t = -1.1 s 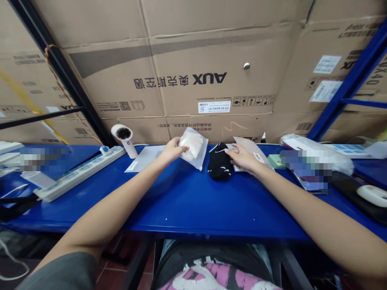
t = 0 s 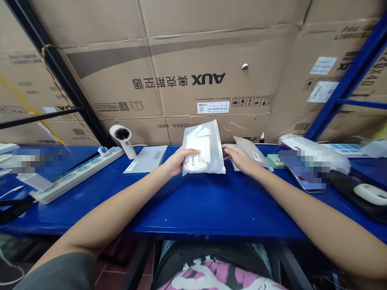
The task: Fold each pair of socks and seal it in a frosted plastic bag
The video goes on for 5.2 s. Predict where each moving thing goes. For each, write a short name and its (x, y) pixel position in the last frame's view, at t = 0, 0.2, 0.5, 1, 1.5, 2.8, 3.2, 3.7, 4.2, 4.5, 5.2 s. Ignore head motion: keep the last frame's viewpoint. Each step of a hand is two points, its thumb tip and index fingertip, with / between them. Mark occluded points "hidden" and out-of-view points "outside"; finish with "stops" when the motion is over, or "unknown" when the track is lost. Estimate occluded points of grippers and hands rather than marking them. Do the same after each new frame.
white socks: (199, 151) (201, 150) (197, 145) (198, 146) (176, 157) (185, 166) (182, 166) (186, 163) (182, 171) (186, 167) (189, 162)
frosted plastic bag: (204, 148) (205, 148) (198, 144) (200, 147) (178, 157) (187, 164) (183, 164) (189, 166) (183, 169) (187, 164) (188, 162)
left hand: (200, 153)/(201, 146) (204, 154)/(201, 140) (191, 139)/(199, 141) (213, 165)/(216, 154) (189, 166)/(187, 168) (196, 173)/(193, 185) (194, 174)/(194, 179) (203, 171)/(197, 177) (182, 150)/(181, 156) (182, 148)/(183, 151) (179, 147)/(180, 145)
right hand: (222, 153)/(214, 152) (220, 157)/(222, 159) (216, 161)/(222, 166) (214, 153)/(218, 162) (187, 161)/(194, 166) (196, 139)/(199, 140) (198, 153)/(196, 152) (193, 162)/(197, 161) (186, 163)/(191, 163) (186, 161)/(191, 156) (192, 154)/(194, 150)

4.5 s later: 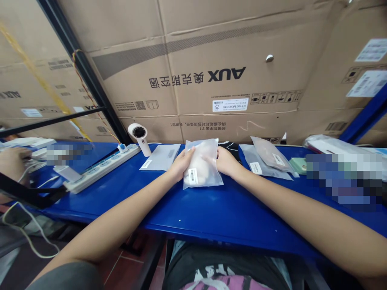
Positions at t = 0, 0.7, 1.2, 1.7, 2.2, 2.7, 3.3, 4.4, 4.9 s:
black socks: (230, 149) (230, 149) (230, 149) (230, 149) (230, 149) (230, 149) (239, 155) hidden (286, 155)
white socks: (200, 167) (204, 162) (203, 157) (206, 160) (207, 158) (211, 156) (215, 150) hidden (261, 155)
frosted plastic bag: (202, 164) (203, 162) (168, 156) (164, 159) stops
frosted plastic bag: (256, 163) (256, 163) (256, 163) (256, 163) (256, 163) (256, 163) (261, 151) (247, 134) (219, 151)
beige socks with yellow trim: (271, 154) (271, 154) (271, 154) (271, 154) (271, 154) hidden hidden hidden (228, 143)
frosted plastic bag: (272, 154) (272, 154) (272, 154) (272, 154) (272, 154) (272, 154) (276, 145) (261, 126) (237, 141)
left hand: (196, 146)/(197, 150) (194, 145)/(194, 144) (166, 148)/(162, 143) (180, 154)/(176, 149) (180, 156)/(177, 149) (205, 154)/(199, 148) (231, 159)/(224, 152) unknown
right hand: (200, 160)/(205, 156) (207, 153)/(209, 150) (207, 146)/(207, 147) (200, 149)/(201, 146) (197, 159)/(202, 149) (244, 170)/(244, 150) (266, 163)/(259, 153) (259, 146)/(250, 133) (229, 165)/(217, 152)

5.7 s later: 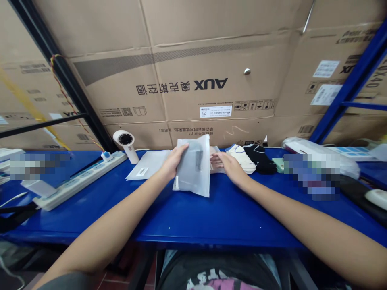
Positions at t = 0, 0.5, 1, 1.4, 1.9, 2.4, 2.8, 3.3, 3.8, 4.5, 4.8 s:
gray socks: (194, 167) (204, 181) (207, 161) (209, 163) (223, 181) (228, 181) (230, 176) (244, 141) (241, 152) (236, 158) (234, 158)
frosted plastic bag: (193, 166) (205, 180) (209, 161) (210, 163) (225, 180) (231, 179) (232, 175) (207, 154) (181, 160) (157, 165) (157, 164)
left hand: (189, 145)/(190, 147) (215, 152)/(216, 151) (206, 132)/(200, 140) (204, 134)/(198, 142) (221, 149)/(215, 157) (225, 148)/(221, 157) (224, 146)/(219, 156) (196, 133)/(195, 140) unknown
right hand: (217, 154)/(211, 158) (218, 151)/(219, 158) (219, 158)/(225, 165) (223, 158)/(229, 163) (226, 163)/(227, 162) (220, 167)/(229, 168) (219, 164)/(221, 164) (255, 134)/(255, 136) (249, 138)/(247, 140) (241, 142)/(240, 144) (239, 142)/(238, 145)

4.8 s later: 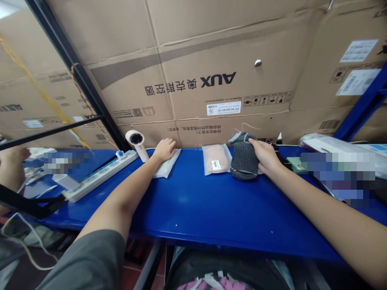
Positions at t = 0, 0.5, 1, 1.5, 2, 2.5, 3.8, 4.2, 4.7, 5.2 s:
gray socks: (244, 157) (242, 157) (231, 154) (244, 156) (228, 156) (228, 162) (225, 151) stops
beige socks with yellow trim: (215, 159) (215, 159) (215, 159) (220, 162) (204, 183) (202, 184) (199, 171) (205, 176) (213, 165) (218, 186)
frosted plastic bag: (216, 160) (216, 160) (216, 160) (219, 162) (205, 181) (203, 182) (199, 171) (204, 175) (213, 162) (220, 183)
left hand: (174, 149)/(175, 147) (239, 131)/(234, 142) (222, 128)/(218, 142) (226, 151)/(220, 145) (213, 170)/(206, 161) (209, 165)/(200, 160) (223, 167)/(224, 169) (212, 161)/(213, 162) (192, 140)/(191, 144) (207, 139)/(204, 146)
right hand: (249, 140)/(248, 143) (241, 139)/(240, 138) (229, 152)/(229, 151) (239, 150)/(240, 148) (228, 152)/(230, 149) (230, 161)/(230, 154) (220, 170)/(225, 175) (224, 171)/(230, 174) (233, 159)/(245, 165) (226, 163)/(221, 162)

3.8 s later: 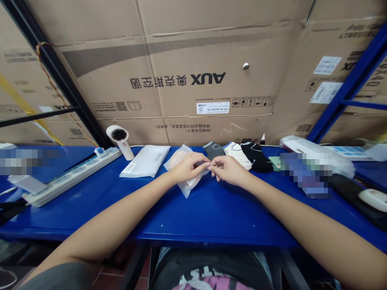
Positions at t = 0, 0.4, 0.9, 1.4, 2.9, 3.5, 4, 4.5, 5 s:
beige socks with yellow trim: (186, 169) (192, 174) (202, 162) (204, 183) (210, 175) (236, 135) (230, 146) (214, 155) (205, 178)
frosted plastic bag: (186, 169) (192, 173) (201, 160) (207, 181) (211, 170) (171, 139) (149, 158) (146, 159) (146, 159)
left hand: (210, 166)/(211, 168) (200, 159)/(201, 161) (180, 138)/(179, 142) (195, 138)/(193, 145) (208, 154)/(207, 155) (165, 132)/(164, 132) (142, 148)/(141, 140) (195, 143)/(196, 147) (209, 168)/(209, 167)
right hand: (207, 169)/(213, 173) (212, 169)/(217, 172) (220, 158)/(231, 163) (214, 162)/(209, 161) (210, 160)/(212, 158) (245, 130)/(247, 130) (238, 135)/(240, 132) (224, 143)/(224, 139) (211, 164)/(220, 166)

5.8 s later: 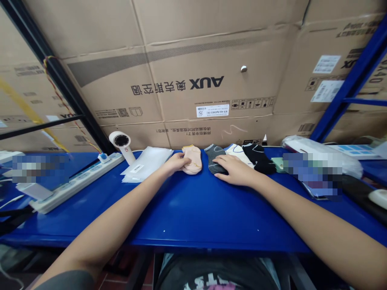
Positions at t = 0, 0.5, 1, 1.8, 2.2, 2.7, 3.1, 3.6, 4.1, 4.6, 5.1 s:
beige socks with yellow trim: (192, 160) (200, 160) (199, 159) (199, 157) (197, 151) (199, 160) (210, 179) (225, 190) stops
left hand: (193, 161)/(192, 159) (205, 158)/(199, 145) (220, 161)/(211, 152) (232, 167)/(227, 156) (221, 155)/(219, 151) (199, 154)/(197, 148) (200, 168)/(198, 167) (204, 171)/(203, 170) (202, 190)/(207, 178) stops
right hand: (216, 174)/(212, 163) (227, 158)/(225, 149) (232, 158)/(235, 148) (238, 156)/(242, 146) (241, 156)/(243, 146) (205, 179)/(201, 171) (212, 183)/(225, 186) (206, 186)/(211, 185) (209, 182)/(211, 184) stops

